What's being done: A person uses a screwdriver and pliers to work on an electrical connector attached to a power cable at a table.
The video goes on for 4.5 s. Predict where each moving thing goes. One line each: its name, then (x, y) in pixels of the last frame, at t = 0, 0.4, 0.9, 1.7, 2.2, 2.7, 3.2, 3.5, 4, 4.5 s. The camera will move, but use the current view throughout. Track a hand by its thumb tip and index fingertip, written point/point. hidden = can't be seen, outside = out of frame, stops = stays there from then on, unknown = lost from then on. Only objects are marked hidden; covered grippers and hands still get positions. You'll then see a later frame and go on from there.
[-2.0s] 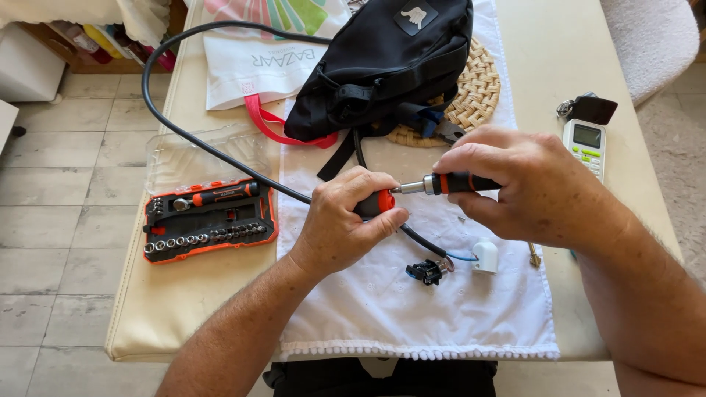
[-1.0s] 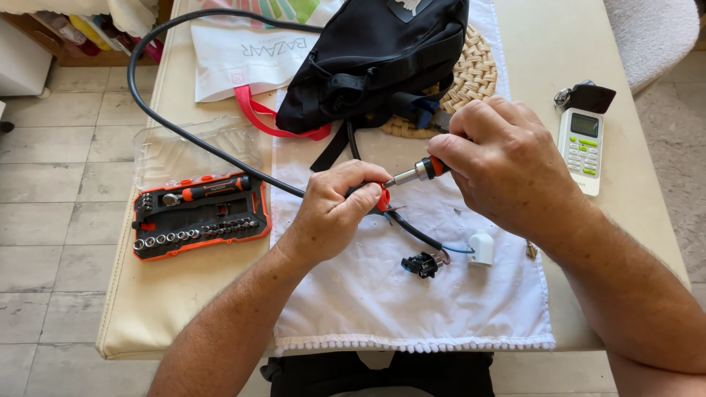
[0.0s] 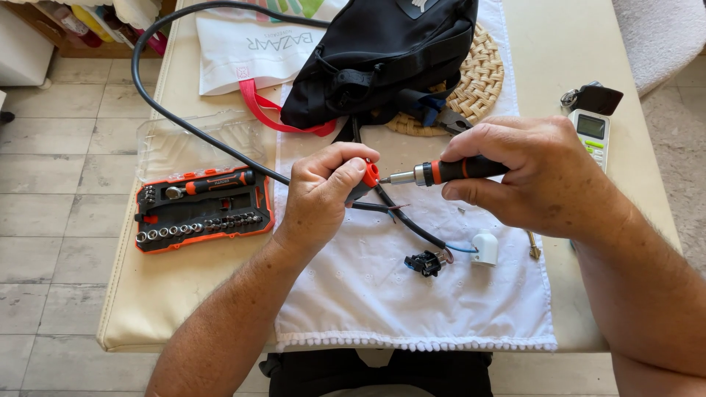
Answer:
black and orange ratchet screwdriver: (449, 171) (447, 174) (448, 186) (439, 185) (439, 186) (441, 185) (437, 180) (436, 175) (442, 157) (445, 179)
red plug end cap: (371, 175) (372, 180) (376, 188) (369, 187) (370, 190) (369, 187) (364, 182) (366, 183) (363, 175) (368, 164)
left hand: (362, 164)/(378, 161) (364, 168)/(379, 165) (373, 174)/(383, 172) (367, 169)/(378, 174) (369, 170)/(378, 178) (368, 167)/(378, 173) (363, 162)/(373, 168) (364, 164)/(374, 169) (356, 158)/(371, 160) (358, 165)/(375, 149)
right hand: (435, 193)/(446, 165) (437, 194)/(444, 166) (439, 198)/(437, 182) (426, 196)/(423, 175) (429, 196)/(433, 179) (440, 191)/(442, 185) (426, 185)/(425, 156) (434, 179)/(429, 167) (439, 144)/(443, 146) (437, 193)/(435, 173)

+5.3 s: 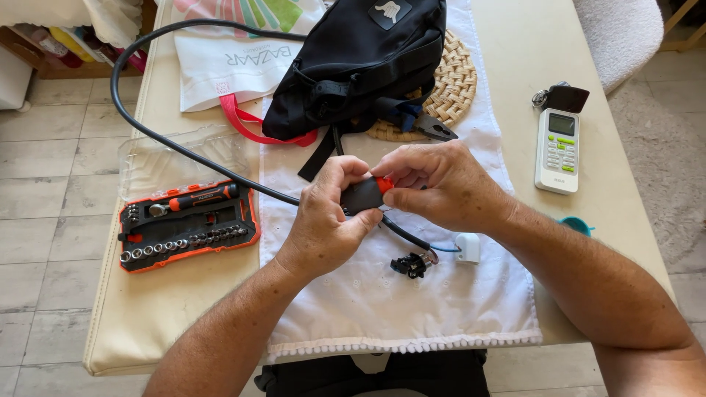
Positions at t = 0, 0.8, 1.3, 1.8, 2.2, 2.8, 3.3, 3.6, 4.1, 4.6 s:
black and orange ratchet screwdriver: hidden hidden (429, 188) (439, 149) (430, 152) (423, 152) (423, 158) (425, 168) (422, 173) (421, 166)
dark grey plug body: (361, 196) (356, 195) (336, 188) (332, 188) (335, 190) stops
red plug end cap: (384, 187) (378, 185) (355, 179) (351, 181) (354, 184) stops
left hand: (377, 213)/(367, 169) (381, 199)/(375, 170) (363, 184)/(365, 168) (357, 191)/(363, 176) stops
right hand: (384, 199)/(366, 172) (385, 198)/(380, 177) (429, 192)/(426, 168) (446, 163)/(445, 138) (440, 163)/(441, 134) (429, 163)/(433, 137) (423, 180)/(420, 135) (431, 175)/(417, 156) (416, 189)/(404, 150) (419, 165)/(422, 158)

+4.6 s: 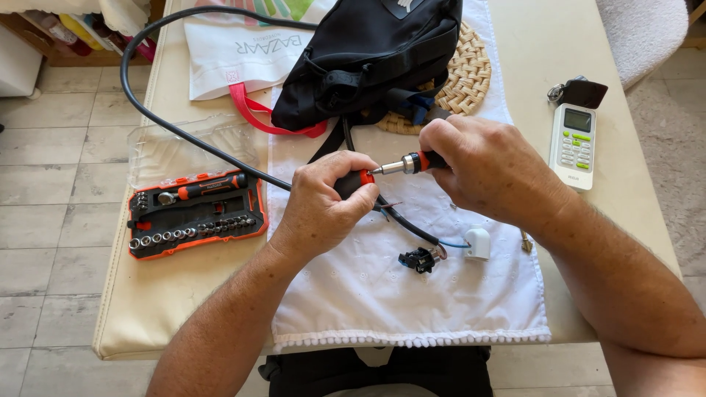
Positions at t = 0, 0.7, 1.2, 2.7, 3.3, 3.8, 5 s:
black and orange ratchet screwdriver: (435, 159) (437, 155) (434, 158) (432, 164) (432, 159) (426, 176) (420, 199)
dark grey plug body: (349, 184) (337, 173) (337, 174) (339, 176) (340, 175) (353, 181) (364, 192)
red plug end cap: (366, 178) (356, 167) (357, 167) (359, 169) (360, 169) (375, 175) (386, 186)
left hand: (371, 186)/(378, 173) (360, 170)/(367, 162) (364, 171)/(369, 164) (365, 174)/(370, 167) (367, 175)/(372, 168) (379, 175)/(387, 163) (393, 191)/(388, 179)
right hand: (433, 158)/(436, 151) (430, 164)/(430, 148) (427, 168)/(426, 151) (437, 158)/(437, 153) (433, 148)/(438, 151) (392, 191)/(401, 188) (402, 201)/(407, 205)

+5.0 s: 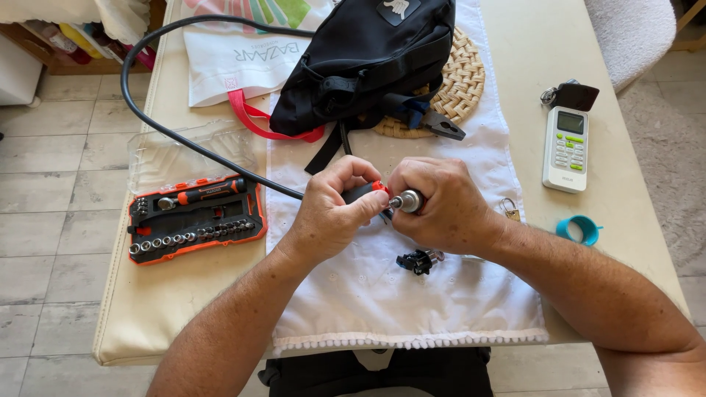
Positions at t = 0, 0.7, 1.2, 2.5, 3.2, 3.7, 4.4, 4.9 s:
black and orange ratchet screwdriver: (413, 201) (422, 193) (427, 183) (430, 193) (432, 158) (421, 174) (420, 176) (426, 169)
dark grey plug body: (359, 195) (362, 195) (364, 191) (355, 193) (353, 200) (365, 209) (373, 215) (362, 206)
red plug end cap: (379, 189) (384, 189) (385, 182) (374, 186) (372, 197) (382, 206) (388, 212) (382, 203)
small silver screw: hidden hidden hidden hidden hidden hidden (397, 215) (393, 195)
left hand: (386, 194)/(382, 182) (384, 208)/(382, 179) (384, 207)/(383, 175) (387, 195)/(381, 173) (379, 204)/(381, 179) (389, 213)/(387, 192) (397, 215)/(388, 197) (395, 211)/(389, 186)
right hand: (396, 204)/(400, 207) (397, 195)/(404, 197) (402, 187)/(408, 192) (394, 188)/(415, 199) (415, 174)/(417, 169) (388, 203)/(400, 191) (395, 210)/(399, 192) (402, 201)/(405, 186)

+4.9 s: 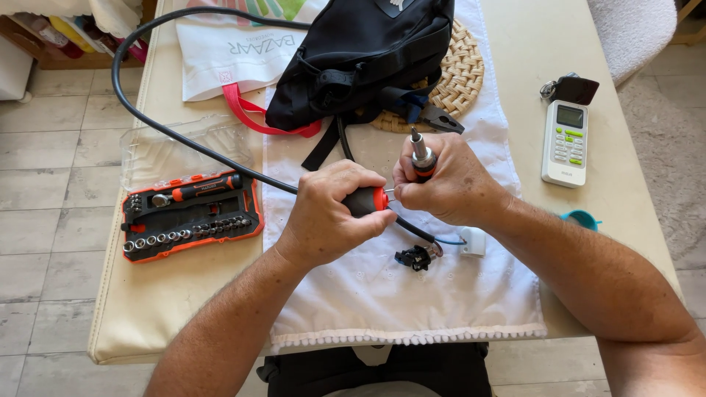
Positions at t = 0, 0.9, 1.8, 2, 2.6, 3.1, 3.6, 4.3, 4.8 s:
black and orange ratchet screwdriver: (425, 164) (421, 157) (409, 175) (411, 173) (438, 148) (431, 152) (427, 156) (437, 147) (438, 151)
dark grey plug body: (360, 202) (354, 196) (363, 203) (365, 202) (357, 181) (355, 178) (355, 179) (338, 161) (335, 158)
red plug end cap: (379, 198) (373, 192) (380, 191) (383, 189) (405, 157) (411, 160) (408, 164) (414, 163) (414, 163)
small silver screw: (390, 191) (404, 174) stops
left hand: (393, 206)/(387, 182) (387, 199)/(379, 175) (394, 197)/(383, 174) (399, 202)/(382, 171) (382, 187)/(363, 153) (389, 198)/(366, 152) (388, 198)/(366, 152) (346, 162)/(337, 135) (311, 140)/(335, 124)
right hand: (400, 196)/(403, 181) (415, 172)/(414, 167) (372, 201)/(375, 193) (377, 200)/(378, 191) (404, 173)/(405, 157) (417, 169)/(406, 147) (413, 174)/(404, 155) (422, 168)/(418, 134) (425, 166)/(423, 134)

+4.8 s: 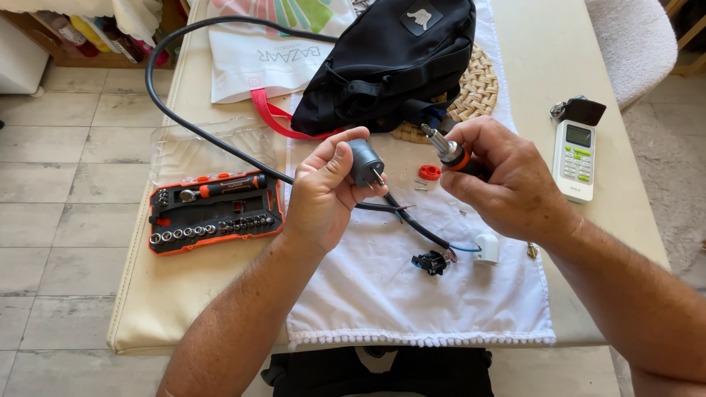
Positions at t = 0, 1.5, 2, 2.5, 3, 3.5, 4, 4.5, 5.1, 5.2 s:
black and orange ratchet screwdriver: (461, 160) (444, 202) (446, 199) (451, 199) (452, 198) (452, 195) (452, 200) stops
dark grey plug body: (363, 162) (365, 172) (368, 170) (372, 173) (372, 176) (371, 175) (374, 175) stops
left hand: (343, 144)/(364, 130) (360, 163)/(359, 144) (367, 161)/(361, 146) (376, 165)/(379, 151) (379, 163)/(382, 154) (377, 163)/(381, 150) (365, 159)/(379, 146) stops
right hand: (448, 174)/(448, 144) (440, 211)/(439, 192) (442, 206)/(443, 181) (448, 201)/(439, 181) (438, 204)/(444, 175) (441, 199)/(444, 177) (439, 202)/(443, 184) (447, 203)/(444, 190) (448, 205)/(446, 195) (443, 204)/(447, 187)

